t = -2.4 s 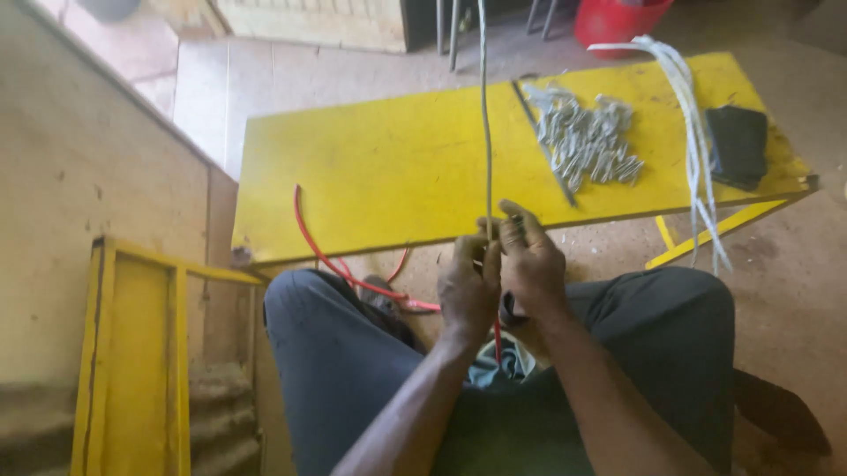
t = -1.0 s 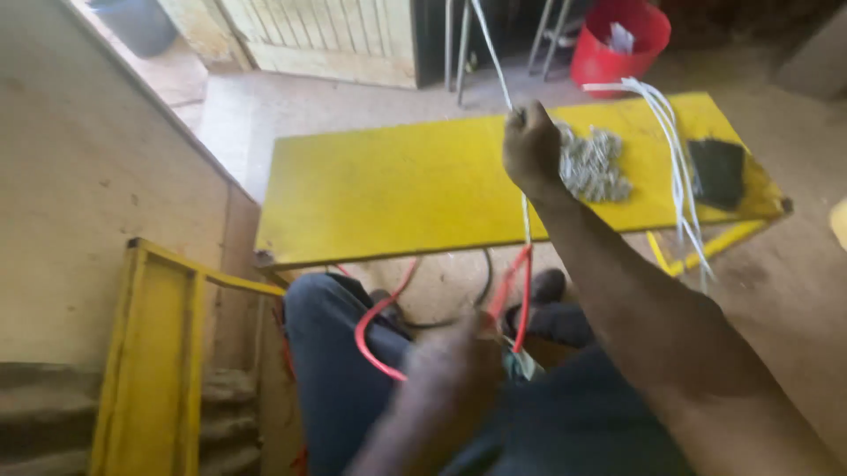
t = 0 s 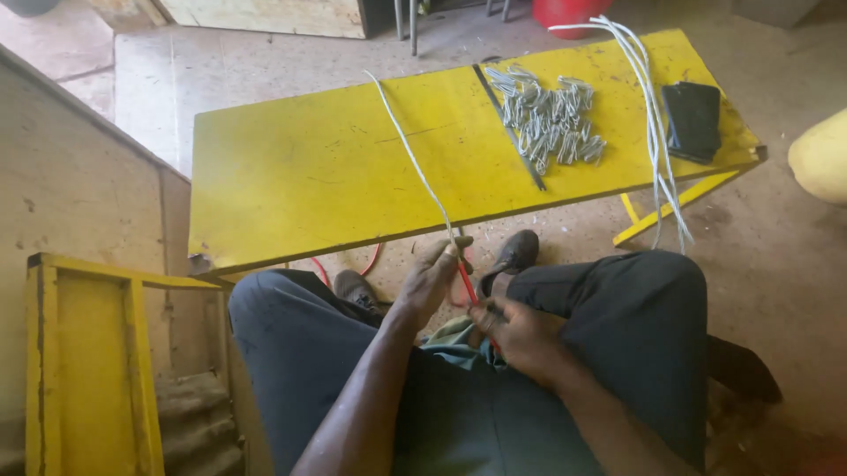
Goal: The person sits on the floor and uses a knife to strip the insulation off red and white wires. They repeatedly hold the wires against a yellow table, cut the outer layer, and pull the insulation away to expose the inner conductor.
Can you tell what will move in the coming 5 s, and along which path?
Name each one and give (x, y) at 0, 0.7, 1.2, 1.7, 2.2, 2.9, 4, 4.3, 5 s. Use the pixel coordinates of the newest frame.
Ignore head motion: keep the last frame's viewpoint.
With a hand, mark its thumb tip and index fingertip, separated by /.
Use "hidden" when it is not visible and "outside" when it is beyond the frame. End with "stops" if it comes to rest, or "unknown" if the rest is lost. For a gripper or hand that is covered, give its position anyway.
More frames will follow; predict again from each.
partly stripped red cable with silver core: (454, 245) (480, 203) (433, 202) (374, 184) (370, 167) (360, 167) (345, 157) (353, 155) (355, 154)
small knife: (492, 308) (548, 269) (511, 259) (479, 251) (451, 244) (445, 248) (445, 233) (443, 210) (400, 195)
left hand: (454, 250)/(474, 242) (404, 188)/(383, 186) (373, 161)/(359, 140) (399, 165)/(372, 149) (393, 156)/(363, 135) (376, 163)/(365, 135) (350, 150)/(347, 129) (355, 149)/(349, 127) (359, 148)/(351, 124)
right hand: (471, 306)/(470, 321) (530, 276)/(519, 253) (470, 271)/(469, 248) (441, 265)/(441, 241) (441, 239)/(444, 227) (424, 260)/(436, 255) (420, 232)/(441, 239) (429, 214)/(440, 219) (399, 195)/(406, 207)

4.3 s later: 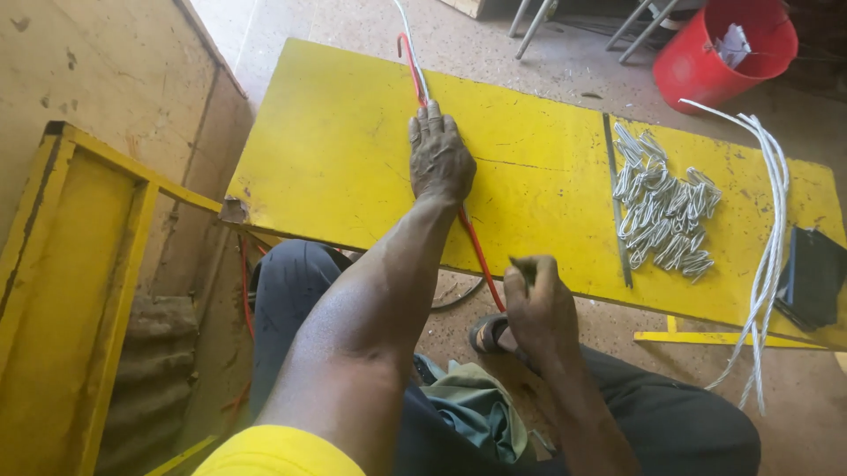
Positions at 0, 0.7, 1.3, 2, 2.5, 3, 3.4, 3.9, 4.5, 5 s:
partly stripped red cable with silver core: (438, 152) (440, 152) (444, 153) (444, 157) (443, 156) (443, 159) (442, 156) (439, 155) (438, 158) (443, 171)
small knife: (523, 266) (480, 226) (479, 224) (480, 227) (478, 241) (476, 259) (475, 263) (468, 270) (481, 295) (533, 336)
left hand: (445, 147)/(446, 119) (448, 147)/(449, 117) (455, 139)/(459, 117) (453, 143)/(459, 118) (453, 142)/(460, 119) (454, 142)/(461, 122) (450, 143)/(459, 121) (448, 142)/(458, 125) (447, 143)/(458, 128) (443, 180)/(444, 143)
right hand: (508, 266)/(512, 271) (481, 227)/(479, 239) (479, 220)/(483, 240) (481, 227)/(481, 244) (479, 237)/(477, 257) (475, 253)/(472, 271) (474, 258)/(469, 277) (469, 271)/(468, 280) (458, 311)/(450, 318) (512, 333)/(519, 344)

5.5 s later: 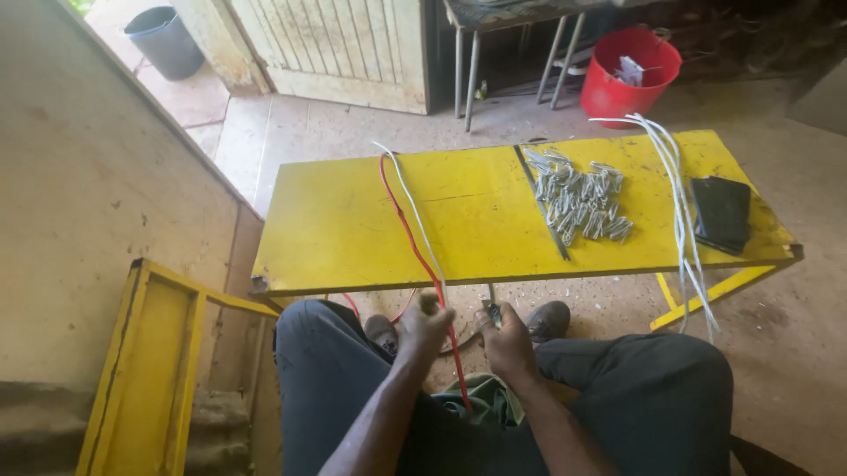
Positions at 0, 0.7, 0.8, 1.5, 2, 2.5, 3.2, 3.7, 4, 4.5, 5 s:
partly stripped red cable with silver core: (434, 275) (501, 276) (495, 274) (448, 291) (464, 302) (443, 294) (402, 266) (401, 218) (404, 201) stops
small knife: (492, 307) (513, 283) (508, 285) (462, 307) (496, 321) (520, 299) (420, 259) (477, 312) (479, 287) (482, 281) (460, 272)
left hand: (452, 313)/(440, 300) (495, 331)/(497, 346) (495, 334)/(495, 350) (434, 305)/(461, 321) (480, 321)/(474, 333) (462, 290)/(466, 309) (421, 279)/(431, 284) (393, 197)/(414, 216) (410, 185)/(412, 198) (406, 182)/(407, 187) (411, 192)/(396, 180)
right hand: (477, 311)/(478, 318) (512, 286)/(496, 281) (505, 289)/(492, 285) (454, 312)/(437, 318) (479, 314)/(467, 323) (513, 288)/(496, 291) (399, 254)/(412, 264) (465, 314)/(463, 302) (461, 280)/(464, 291) (463, 276)/(472, 281) (448, 271)/(456, 274)

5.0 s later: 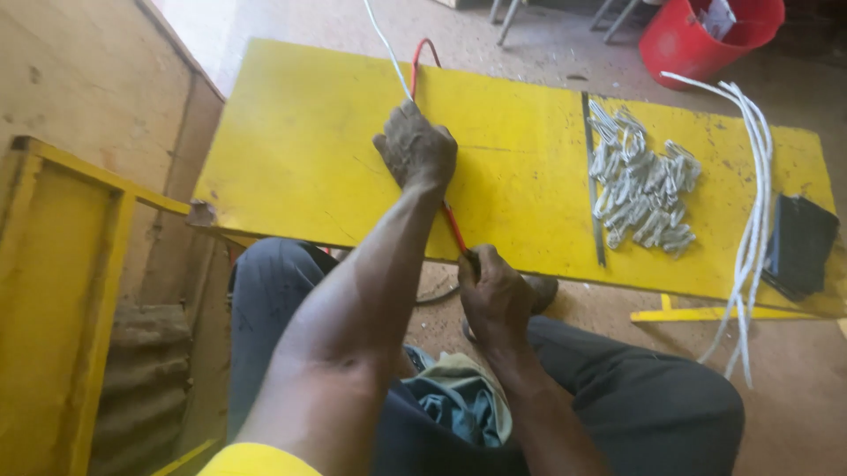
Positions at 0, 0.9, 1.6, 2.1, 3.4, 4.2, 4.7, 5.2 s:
partly stripped red cable with silver core: (420, 145) (420, 143) (421, 140) (419, 137) (418, 135) (441, 187) (452, 259) (509, 335)
small knife: (472, 260) (458, 212) (457, 209) (459, 193) (454, 219) (465, 285) (490, 408) (558, 340)
left hand: (426, 129)/(410, 106) (433, 130)/(414, 99) (425, 131)/(411, 95) (417, 124)/(413, 88) (412, 125)/(422, 101) (422, 140)/(404, 116) (444, 273)/(466, 280) (501, 358)/(505, 365)
right hand: (459, 256)/(466, 260) (461, 206)/(462, 225) (460, 205)/(463, 226) (459, 191)/(463, 210) (454, 215)/(449, 237) (438, 287)/(453, 281) (457, 412)/(462, 391) (536, 337)/(517, 339)

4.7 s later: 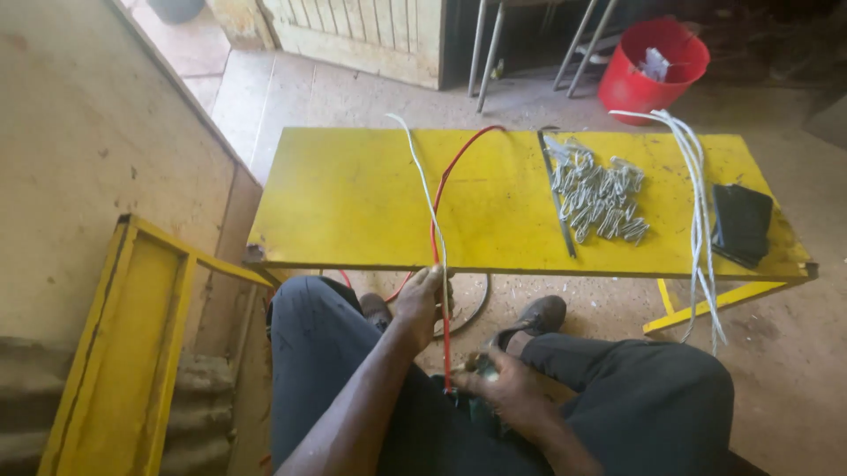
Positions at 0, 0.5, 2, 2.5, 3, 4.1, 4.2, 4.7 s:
partly stripped red cable with silver core: (439, 251) (487, 295) (496, 294) (536, 315) (483, 292) (445, 189) (451, 187) (481, 240)
small knife: (484, 365) (522, 291) (515, 307) (551, 228) (474, 250) (458, 187) (450, 193) (522, 236)
left hand: (436, 265)/(455, 271) (485, 317)/(490, 325) (458, 346)/(454, 346) (512, 375)/(534, 370) (496, 382)/(497, 375) (407, 236)/(418, 204) (430, 240)/(434, 210) (468, 238)/(465, 217)
right hand: (456, 366)/(462, 358) (503, 288)/(493, 297) (511, 286)/(483, 301) (568, 219)/(547, 223) (466, 245)/(462, 257) (452, 188)/(453, 177) (445, 194)/(447, 185) (505, 236)/(516, 233)

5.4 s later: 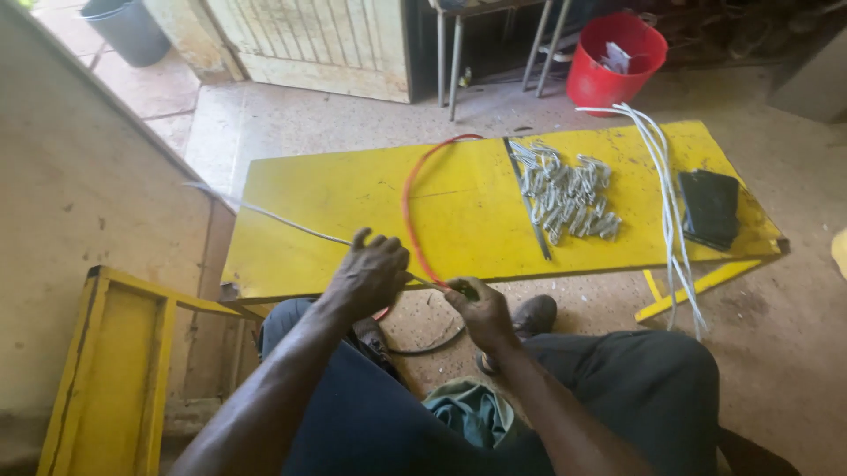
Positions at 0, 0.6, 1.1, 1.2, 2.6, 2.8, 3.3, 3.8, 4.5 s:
partly stripped red cable with silver core: (417, 264) (359, 237) (371, 225) (369, 224) (373, 216) (372, 215) (371, 210) (358, 209) (367, 205)
small knife: (463, 287) (448, 289) (433, 289) (431, 288) (422, 268) (418, 265) (413, 264) (401, 276) (422, 265)
left hand: (407, 276)/(401, 270) (393, 233)/(372, 220) (392, 220)/(369, 195) (393, 221)/(363, 198) (385, 205)/(394, 202) (385, 204)/(393, 201) (387, 203)/(395, 203) (360, 212)/(323, 188) (364, 183)/(371, 181)
right hand: (443, 287)/(446, 282) (430, 284)/(439, 289) (417, 281)/(431, 286) (418, 282)/(431, 287) (419, 268)/(426, 275) (420, 265)/(425, 276) (411, 266)/(422, 275) (399, 282)/(405, 288) (415, 271)/(422, 272)

